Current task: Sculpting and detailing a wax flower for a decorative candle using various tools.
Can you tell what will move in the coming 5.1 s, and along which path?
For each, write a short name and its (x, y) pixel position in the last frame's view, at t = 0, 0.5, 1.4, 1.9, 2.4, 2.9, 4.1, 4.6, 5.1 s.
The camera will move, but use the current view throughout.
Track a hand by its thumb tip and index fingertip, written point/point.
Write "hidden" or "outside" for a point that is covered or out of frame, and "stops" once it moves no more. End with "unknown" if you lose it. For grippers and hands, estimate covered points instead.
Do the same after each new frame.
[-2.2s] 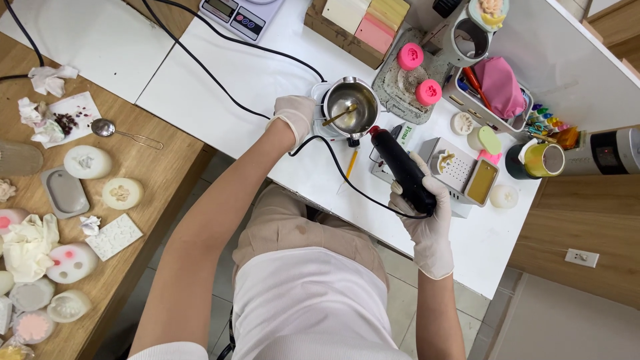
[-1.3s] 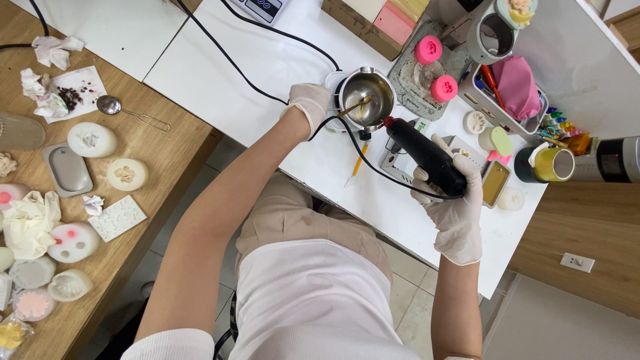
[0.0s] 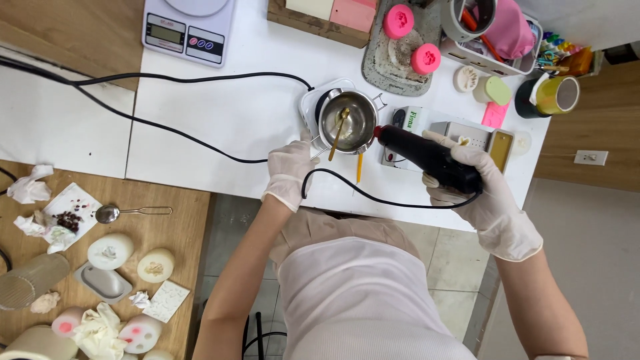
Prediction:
black heat gun with red nozzle: (429, 158) (422, 158) (400, 159) (385, 155) (380, 154) (379, 149) (368, 148) stops
left hand: (316, 159)/(304, 132) (315, 169)/(302, 134) (310, 172)/(301, 136) (307, 168)/(302, 135) (299, 166)/(300, 144) (299, 171)/(300, 168) stops
right hand: (460, 147)/(426, 137) (449, 147)/(413, 138) (419, 147)/(393, 139) (401, 142)/(379, 134) (395, 132)/(369, 136) (398, 124)/(367, 132) (398, 119)/(359, 135) (415, 121)/(367, 134) (413, 126)/(365, 137)

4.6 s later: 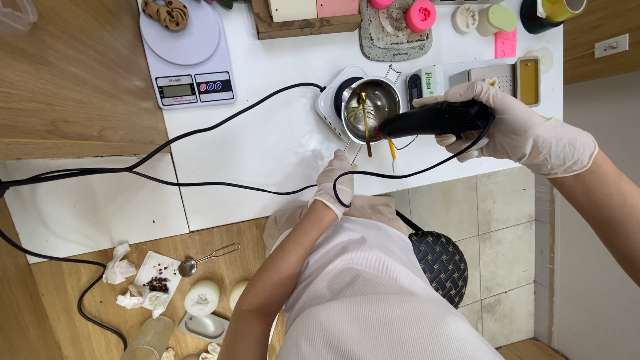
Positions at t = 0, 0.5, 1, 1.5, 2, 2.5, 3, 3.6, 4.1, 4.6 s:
black heat gun with red nozzle: (434, 120) (434, 122) (442, 123) (447, 120) (452, 101) (451, 109) (441, 105) (441, 104) (441, 101) (441, 107)
left hand: (349, 165)/(341, 162) (346, 165)/(340, 160) (346, 164)/(341, 160) (350, 165)/(342, 159) (352, 164)/(337, 158) (356, 166)/(334, 149) (349, 168)/(334, 145) (358, 167)/(336, 150) stops
right hand: (484, 80)/(417, 107) (483, 86)/(418, 111) (493, 87)/(423, 113) (469, 90)/(428, 106) (470, 80)/(438, 83) (474, 81)/(438, 92) (458, 79)/(429, 91) (456, 78)/(428, 90) (457, 75)/(427, 86) (461, 80)/(424, 92)

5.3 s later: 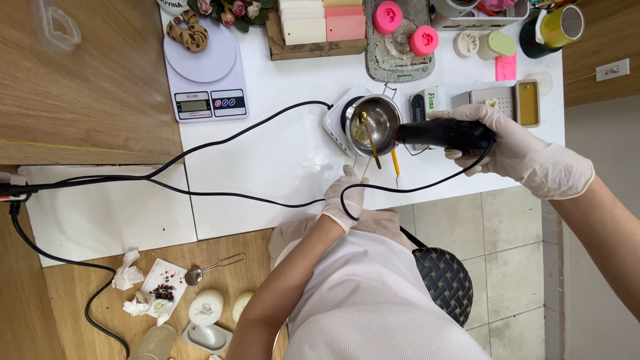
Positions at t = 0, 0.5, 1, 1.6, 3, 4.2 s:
black heat gun with red nozzle: (444, 134) (447, 152) (431, 153) (437, 139) (408, 142) (405, 142)
steel melting pot with wire handle: (374, 125) (371, 126) (368, 124) (365, 123) stops
left hand: (365, 181)/(342, 166) (362, 182)/(336, 162) (355, 182)/(330, 163) (356, 179)/(331, 165) (356, 176)/(335, 175) (354, 177)/(332, 175)
right hand: (480, 99)/(430, 118) (465, 135)/(428, 139) (469, 135)/(422, 136) (476, 137)/(443, 116) (443, 134)/(405, 120) (440, 134)/(406, 120)

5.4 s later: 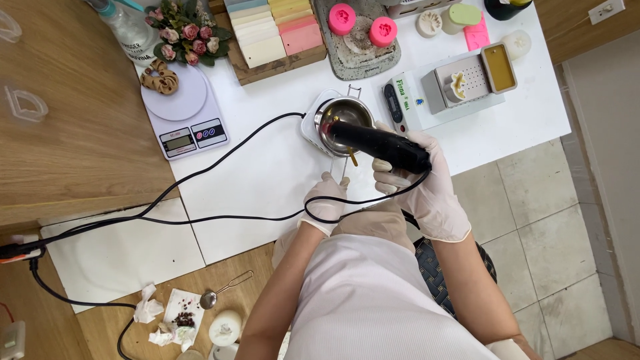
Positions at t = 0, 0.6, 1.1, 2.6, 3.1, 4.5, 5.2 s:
black heat gun with red nozzle: (378, 144) (379, 152) (382, 152) (410, 174) (445, 153) (269, 195) (283, 194)
left hand: (347, 180)/(327, 183) (347, 182)/(326, 184) (346, 184)/(325, 186) (345, 179)/(324, 182) (350, 179)/(320, 173) (274, 188)/(267, 188) (281, 184)/(258, 179)
right hand: (411, 133)/(375, 125) (416, 143)/(377, 131) (408, 140)/(376, 128) (441, 186)/(414, 153) (530, 153)/(447, 142) (345, 197)/(333, 163) (343, 166)/(333, 148)

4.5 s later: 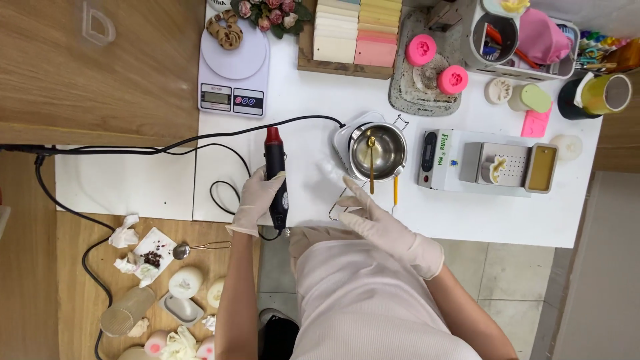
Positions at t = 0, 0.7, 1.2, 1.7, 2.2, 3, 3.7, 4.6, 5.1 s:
black heat gun with red nozzle: (276, 178) (289, 182) (289, 189) stops
pale green candle with peach wax flower: (507, 4) (507, 4) (507, 4) (507, 4) (507, 4) (475, 7) (449, 7) (510, 106) (423, 161)
left hand: (283, 173)/(277, 169) (292, 172)/(272, 158) (332, 170)/(312, 158) outside outside outside outside (476, 94)/(480, 68) (359, 157)/(393, 119)
right hand: (342, 218)/(346, 179) (353, 189)/(352, 165) (361, 197)/(356, 172) (446, 221)/(421, 187) (489, 237)/(461, 219) (600, 188)/(571, 173) (447, 223)/(431, 214) (398, 207)/(405, 193) (398, 196)/(410, 187)

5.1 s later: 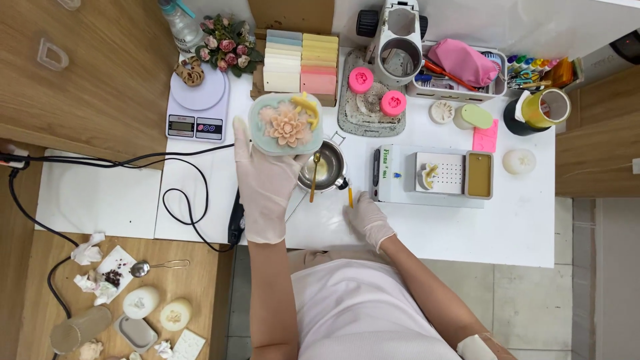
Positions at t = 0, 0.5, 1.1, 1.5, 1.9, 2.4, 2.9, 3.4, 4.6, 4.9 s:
steel melting pot with wire handle: (320, 166) (320, 166) (320, 166) (305, 165) (309, 160) (313, 161) (306, 161) stops
small gold spoon: (314, 177) (314, 177) (302, 176) (290, 173) (300, 165) (300, 168) (300, 168) (300, 168) hidden hidden
pale green candle with peach wax flower: (286, 124) (217, 165) (186, 179) (204, 186) (193, 184) (178, 195) (198, 191) (195, 193) (257, 190) (278, 179)
yellow sculpting tool: (350, 198) (355, 208) (291, 198) (278, 197) (266, 179) (263, 200) (274, 214) (296, 205) (382, 203) (401, 178)
left hand: (233, 124)/(274, 100) (179, 156)/(216, 137) (153, 170)/(187, 152) (170, 175)/(203, 162) (156, 176)/(187, 161) (138, 191)/(174, 172) (160, 184)/(192, 169) (158, 185)/(191, 169) (225, 187)/(261, 169) (308, 217)/(274, 137)
right hand: (347, 208)/(361, 200) (354, 216)/(364, 211) (293, 205)/(300, 196) (281, 203)/(289, 195) (267, 195)/(267, 156) (276, 189)/(271, 187) (285, 205)/(272, 195) (301, 202)/(294, 186) (418, 189)/(375, 168) (430, 159)/(376, 174)

